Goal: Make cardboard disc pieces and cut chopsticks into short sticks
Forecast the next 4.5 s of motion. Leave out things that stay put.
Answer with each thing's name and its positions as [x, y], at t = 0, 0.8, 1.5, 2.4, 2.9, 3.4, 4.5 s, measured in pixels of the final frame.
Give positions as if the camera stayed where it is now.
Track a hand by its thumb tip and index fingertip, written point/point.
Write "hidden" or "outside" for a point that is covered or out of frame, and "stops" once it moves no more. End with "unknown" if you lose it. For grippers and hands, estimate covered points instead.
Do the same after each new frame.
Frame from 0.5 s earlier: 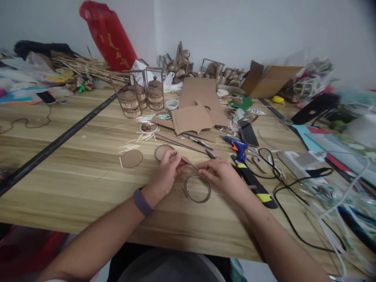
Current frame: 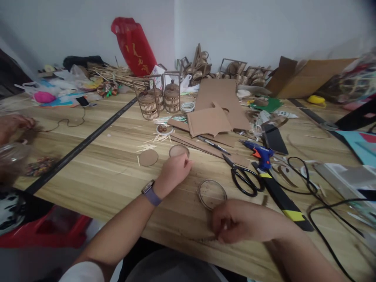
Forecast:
corrugated cardboard strip: [213, 239] [208, 194] [268, 202] stops
cardboard disc with white label: [148, 157] [151, 156] [200, 170] [200, 173] [199, 170] [200, 178] [201, 180]
left hand: [190, 160]/[187, 166] [155, 162]/[144, 162] [202, 172]/[203, 167] [190, 168]/[200, 169] [196, 174]/[199, 158] [197, 177]/[206, 174] [198, 179]/[207, 177]
right hand: [223, 236]/[219, 238] [214, 196]/[215, 201] [217, 188]/[218, 191] stops

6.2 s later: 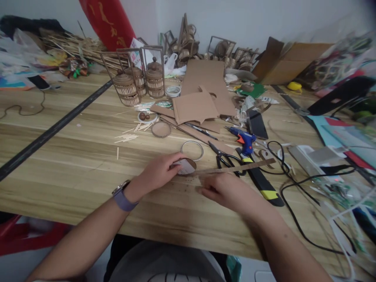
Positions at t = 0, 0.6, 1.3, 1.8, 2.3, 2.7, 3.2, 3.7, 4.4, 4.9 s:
corrugated cardboard strip: [229, 169] [216, 162] [220, 160] [219, 160] [219, 161] [219, 161] [214, 163] [215, 159] [225, 157] [227, 159]
cardboard disc with white label: [184, 166] [185, 166] [187, 167] [188, 168] [188, 169] [189, 169] [192, 169] [192, 162] [202, 159] [203, 161]
left hand: [181, 166]/[189, 159] [180, 166]/[189, 158] [181, 167]/[189, 160] [181, 168]/[190, 161] [182, 168]/[191, 162] [182, 169]/[190, 163] [185, 171]/[192, 169] [186, 165]/[187, 151] [188, 165]/[190, 165] [188, 165]/[191, 169]
right hand: [202, 189]/[212, 196] [204, 175]/[203, 171] [198, 172]/[200, 172] [198, 171]/[199, 171] [198, 171]/[198, 170] [198, 171]/[198, 170] [198, 172]/[196, 173] [199, 166]/[203, 169] [206, 162]/[210, 167] [206, 165]/[215, 171]

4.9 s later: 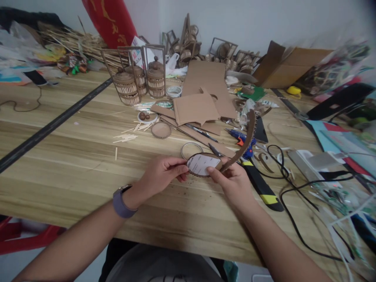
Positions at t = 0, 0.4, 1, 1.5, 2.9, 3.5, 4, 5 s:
corrugated cardboard strip: [228, 163] [227, 163] [223, 165] [224, 161] [215, 163] [216, 165] [216, 165] [212, 165]
cardboard disc with white label: [203, 164] [202, 165] [201, 166] [199, 162] [185, 162] [175, 151] [177, 153] [184, 162]
left hand: [189, 168]/[191, 172] [189, 170]/[189, 177] [189, 169]/[188, 178] [198, 170]/[197, 161] [191, 164]/[190, 162] [181, 151]/[179, 147] [183, 155]/[181, 153] [190, 165]/[188, 163]
right hand: [207, 168]/[215, 175] [206, 170]/[213, 174] [203, 169]/[210, 173] [201, 166]/[205, 174] [201, 170]/[203, 166] [201, 169]/[201, 166] [201, 168]/[202, 165] [199, 171]/[201, 167]

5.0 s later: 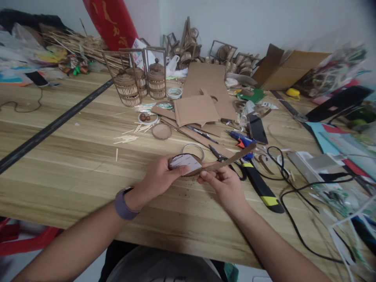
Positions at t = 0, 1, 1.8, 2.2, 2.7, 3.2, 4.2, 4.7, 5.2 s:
corrugated cardboard strip: [213, 167] [209, 170] [206, 165] [203, 169] [202, 172] [200, 175] [197, 176] [197, 181] [190, 178]
cardboard disc with white label: [185, 164] [185, 167] [180, 161] [182, 165] [184, 168] [185, 172] [184, 171] [186, 174] [188, 174]
left hand: [191, 166]/[189, 165] [192, 170]/[189, 162] [188, 163]/[186, 156] [191, 167]/[189, 161] [191, 172]/[190, 164] [189, 175]/[185, 173] [190, 171]/[184, 168] [191, 175]/[186, 173] [187, 178]/[190, 178]
right hand: [200, 172]/[202, 169] [193, 178]/[197, 181] [208, 166]/[207, 162] [206, 168]/[206, 163] [201, 171]/[202, 167] [199, 175]/[198, 173] [194, 179]/[196, 179] [202, 172]/[204, 170] [217, 175]/[216, 171]

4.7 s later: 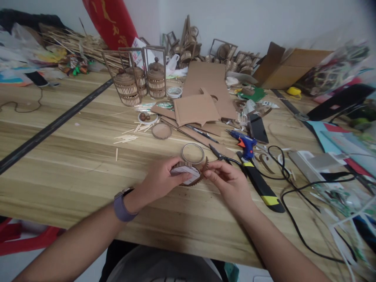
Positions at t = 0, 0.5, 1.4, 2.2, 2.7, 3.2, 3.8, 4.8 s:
corrugated cardboard strip: [197, 180] [189, 178] [198, 168] [196, 186] [195, 187] [195, 185] [195, 180] [194, 184]
cardboard disc with white label: [186, 174] [188, 173] [191, 176] [195, 179] [195, 179] [194, 178] [192, 188] [188, 191]
left hand: [191, 175]/[186, 173] [186, 178]/[190, 177] [186, 183]/[193, 180] [188, 179]/[195, 182] [186, 181]/[196, 185] [186, 182]/[195, 185] [194, 186]/[201, 177] [189, 181]/[190, 178]
right hand: [202, 172]/[204, 170] [217, 174]/[216, 170] [212, 183]/[208, 179] [207, 185]/[198, 179] [206, 189]/[197, 185] [204, 186]/[197, 185] [201, 180]/[196, 178] [199, 183]/[193, 180]

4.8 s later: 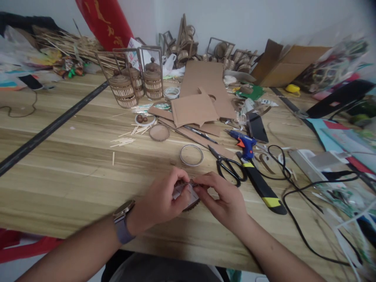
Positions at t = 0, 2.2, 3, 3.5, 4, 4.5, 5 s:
corrugated cardboard strip: [193, 188] [182, 183] [189, 176] [190, 176] [188, 174] [191, 176] [191, 179]
cardboard disc with white label: [186, 196] [179, 184] [185, 177] [185, 176] [183, 174] [185, 176] [185, 179]
black-handled scissors: [224, 164] [224, 164] [222, 172] [217, 182] [227, 173] [218, 179] [216, 181]
left hand: [187, 186]/[188, 183] [179, 173]/[191, 164] [196, 191]/[196, 164] [195, 190]/[195, 163] [194, 186]/[193, 163] [195, 188]/[194, 164] [197, 193]/[196, 166]
right hand: [198, 187]/[192, 184] [230, 190]/[224, 183] [221, 178]/[211, 161] [209, 193]/[207, 173] [220, 175]/[218, 164] [220, 180]/[210, 172] [215, 184]/[209, 175]

